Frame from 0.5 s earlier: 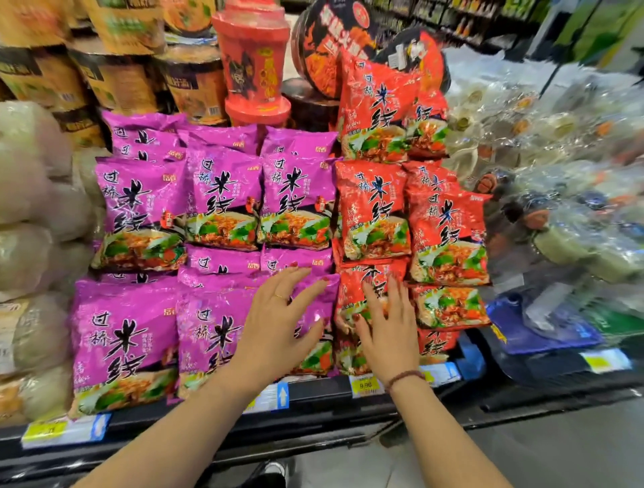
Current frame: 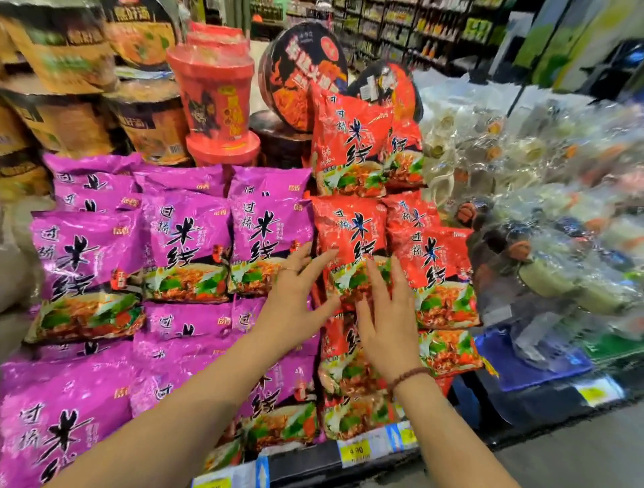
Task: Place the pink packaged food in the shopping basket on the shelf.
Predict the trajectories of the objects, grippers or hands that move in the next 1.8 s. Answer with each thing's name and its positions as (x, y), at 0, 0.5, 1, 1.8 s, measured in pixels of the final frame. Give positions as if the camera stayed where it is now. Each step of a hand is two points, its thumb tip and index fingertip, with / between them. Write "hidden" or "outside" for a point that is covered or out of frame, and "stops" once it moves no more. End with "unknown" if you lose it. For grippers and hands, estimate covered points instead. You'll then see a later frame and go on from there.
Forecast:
red rice noodle packet: (351, 145) (354, 144) (346, 147) (364, 147)
left hand: (341, 296)/(339, 249) (353, 284)/(360, 236) (371, 271)/(364, 228) (369, 179)/(358, 139)
right hand: (361, 297)/(367, 259) (370, 185)/(386, 139) (367, 144)/(382, 101) (418, 168)/(427, 135)

